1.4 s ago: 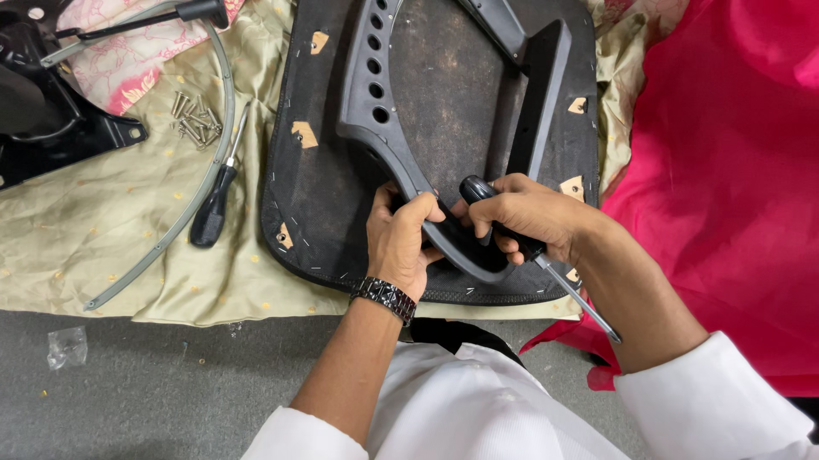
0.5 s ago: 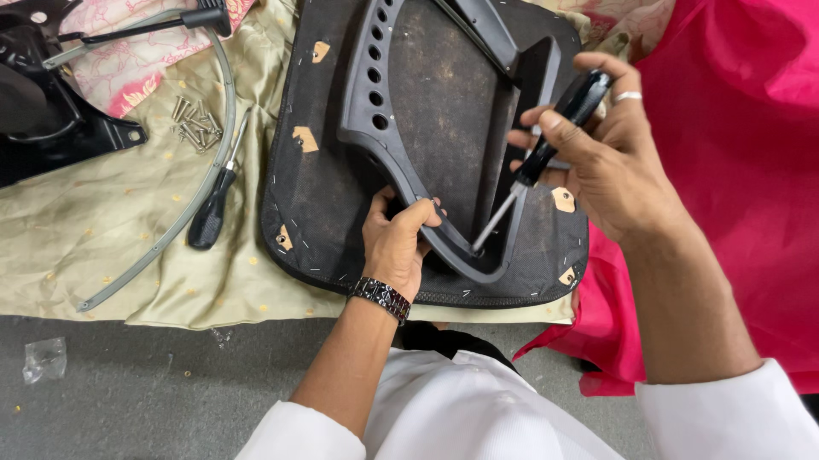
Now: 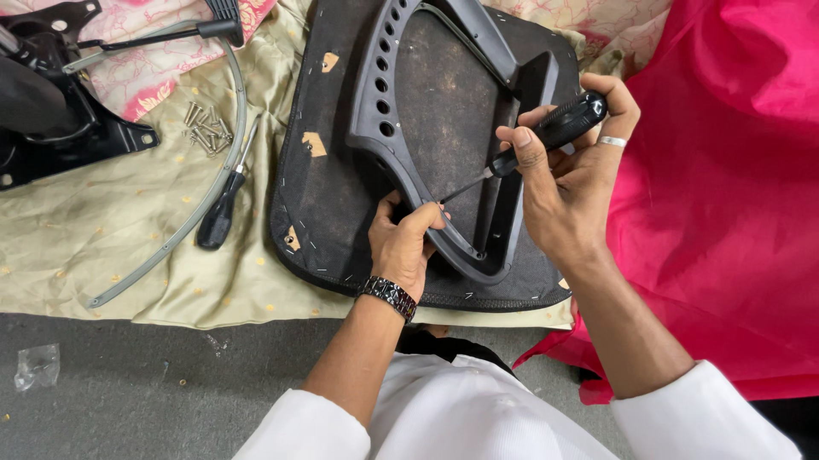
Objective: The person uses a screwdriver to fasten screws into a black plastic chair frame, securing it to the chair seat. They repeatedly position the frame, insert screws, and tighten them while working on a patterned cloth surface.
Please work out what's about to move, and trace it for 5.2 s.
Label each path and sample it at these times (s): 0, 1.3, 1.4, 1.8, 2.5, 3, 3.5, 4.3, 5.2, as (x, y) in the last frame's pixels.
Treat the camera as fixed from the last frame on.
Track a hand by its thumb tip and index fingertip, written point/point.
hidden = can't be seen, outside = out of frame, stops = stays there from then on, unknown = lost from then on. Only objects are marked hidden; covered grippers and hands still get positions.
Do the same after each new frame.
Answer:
black-handled screwdriver: (514, 158) (491, 165) (492, 167) (495, 158) (492, 157) (499, 156) (489, 147) (491, 158) (485, 167)
right hand: (514, 130)/(579, 95) (494, 151)/(551, 98) (498, 152)/(556, 101) (501, 134)/(556, 101) (503, 125)/(556, 101) (512, 127)/(562, 98) (515, 114)/(536, 60) (517, 134)/(540, 82) (504, 147)/(535, 98)

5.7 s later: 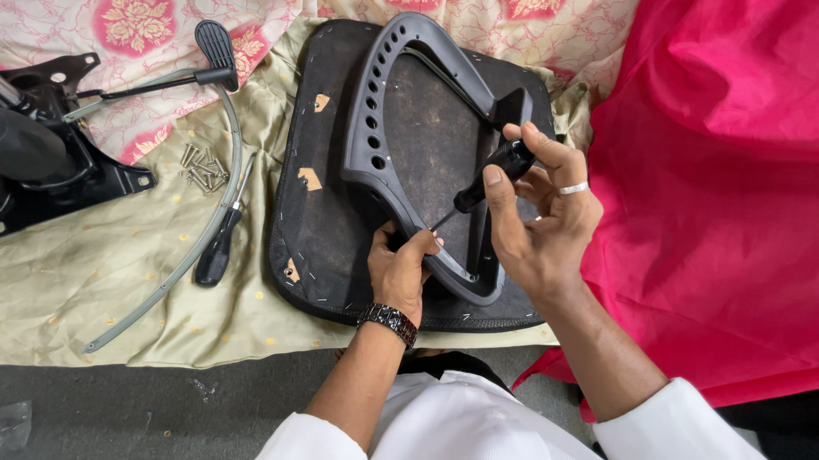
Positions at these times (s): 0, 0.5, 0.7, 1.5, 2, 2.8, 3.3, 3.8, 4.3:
right hand: (492, 172)/(526, 132) (488, 171)/(533, 142) (497, 171)/(536, 143) (506, 164)/(547, 148) (490, 165)/(528, 141) (483, 159)/(524, 135) (485, 167)/(527, 142) (476, 166)/(520, 143) (475, 162)/(522, 138)

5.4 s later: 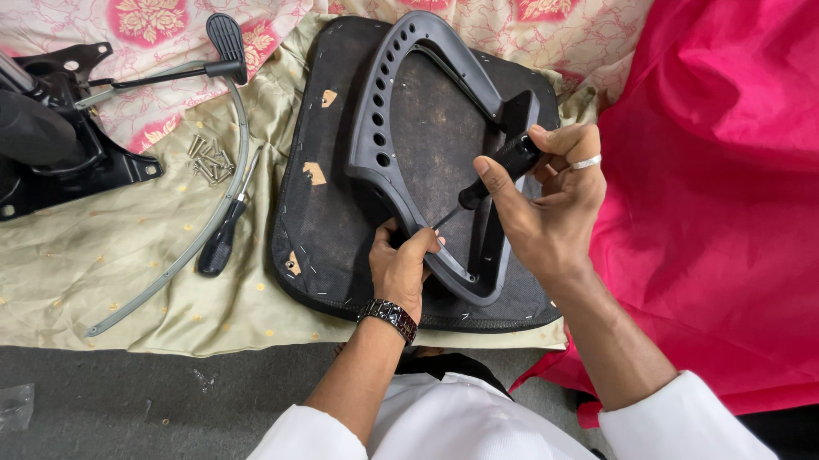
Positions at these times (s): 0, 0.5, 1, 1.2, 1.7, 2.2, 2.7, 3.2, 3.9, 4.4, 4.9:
black-handled screwdriver: (481, 188) (485, 190) (483, 194) (479, 196) (485, 194) (473, 189) (473, 189) (482, 194) (523, 192) (497, 195) (497, 198)
left hand: (434, 239)/(414, 217) (435, 240)/(416, 219) (434, 239)/(415, 218) (436, 239)/(416, 219) (435, 239)/(415, 217) (436, 239)/(415, 219) (438, 240)/(413, 218) (437, 240)/(419, 220) (436, 218)/(440, 241) (435, 225)/(441, 237) (435, 225)/(445, 234)
right hand: (480, 158)/(535, 144) (491, 165)/(537, 146) (493, 177)/(537, 153) (488, 180)/(536, 158) (499, 168)/(543, 151) (468, 167)/(513, 145) (480, 172)/(516, 144) (484, 167)/(531, 153) (557, 154)/(605, 136) (519, 178)/(562, 153) (518, 187)/(563, 158)

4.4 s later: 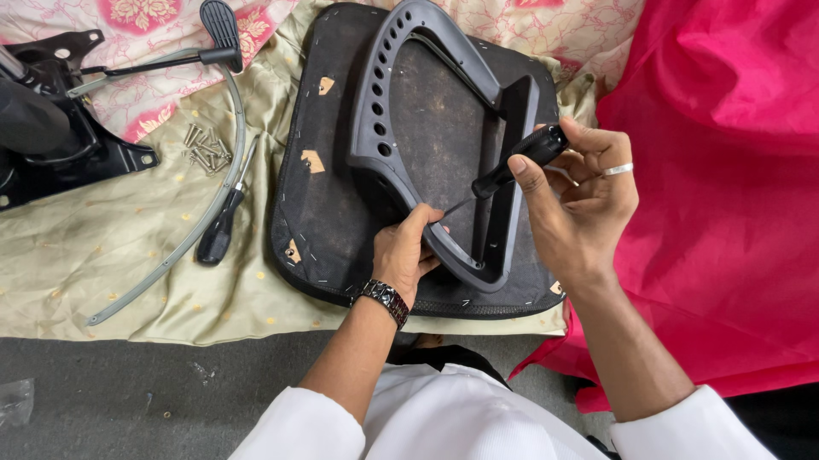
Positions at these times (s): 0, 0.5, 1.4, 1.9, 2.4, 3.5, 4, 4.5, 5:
black-handled screwdriver: (496, 178) (496, 181) (488, 183) (480, 183) (485, 184) (484, 188) (484, 190) (492, 187) (548, 212)
right hand: (519, 160)/(562, 133) (517, 169)/(564, 138) (512, 172)/(552, 138) (501, 175)/(536, 137) (502, 180)/(541, 143) (500, 186)/(538, 160) (494, 177)/(541, 164) (500, 156)/(550, 158) (614, 144)/(611, 141)

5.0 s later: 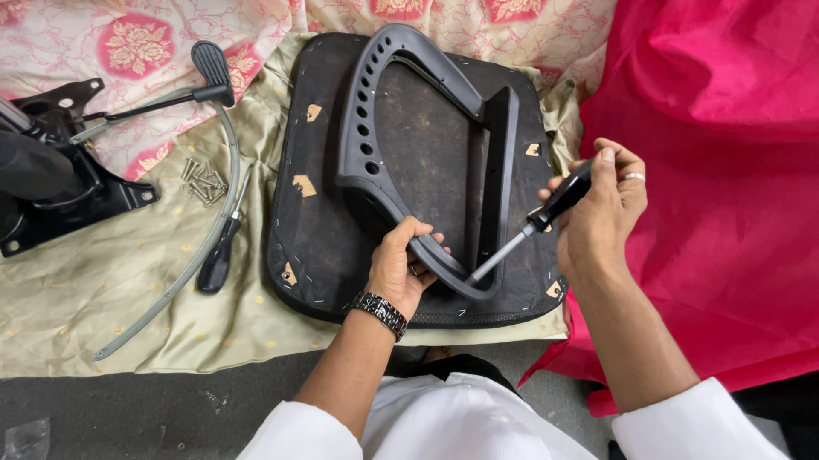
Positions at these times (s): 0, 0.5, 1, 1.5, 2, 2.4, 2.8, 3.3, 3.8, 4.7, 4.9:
black plastic armrest frame: (358, 164) (385, 165) (409, 182) (423, 200) (427, 198) (393, 189) (394, 207) (385, 225) (384, 229) (390, 240) (391, 241)
black-handled screwdriver: (540, 218) (531, 293) (500, 252) (523, 262) (540, 261) (507, 232) (488, 233) (486, 251) (464, 237) (446, 233) (445, 232)
left hand: (425, 225)/(430, 230) (454, 227)/(452, 235) (482, 234)/(482, 244) (421, 190)/(424, 191) (427, 205)/(425, 189) (406, 205)/(406, 189) (387, 181)/(396, 189) (369, 173)/(358, 174) (367, 181)/(357, 174) (367, 192)/(360, 184) (369, 193)/(362, 184)
right hand: (596, 148)/(595, 145) (454, 249)/(467, 248) (492, 291)/(494, 260) (531, 305)/(500, 256) (558, 304)/(514, 253) (494, 286)/(471, 229) (420, 218)/(440, 230) (414, 239)/(431, 249) (393, 219)/(414, 227) (385, 203)/(402, 212) (387, 202)/(397, 209)

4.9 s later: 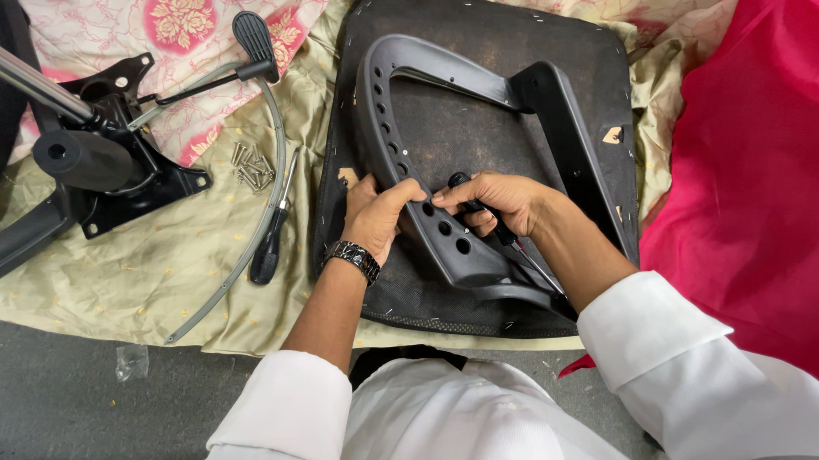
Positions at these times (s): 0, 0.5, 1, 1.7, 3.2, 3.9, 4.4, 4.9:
black-handled screwdriver: (503, 233) (526, 240) (525, 238) (564, 214) (558, 177) (556, 179) (553, 173) (552, 171)
left hand: (419, 192)/(412, 180) (417, 190)/(408, 177) (443, 193)/(429, 184) (446, 221)/(443, 214) (450, 222)/(445, 218) (452, 218)/(449, 214) (451, 215)/(449, 210) (451, 212)/(448, 202)
right hand: (439, 199)/(451, 206) (459, 224)/(459, 222) (461, 219)/(460, 213) (534, 189)/(530, 142) (593, 145)/(656, 80) (587, 157)/(654, 98) (589, 122)/(647, 93) (574, 145)/(638, 109)

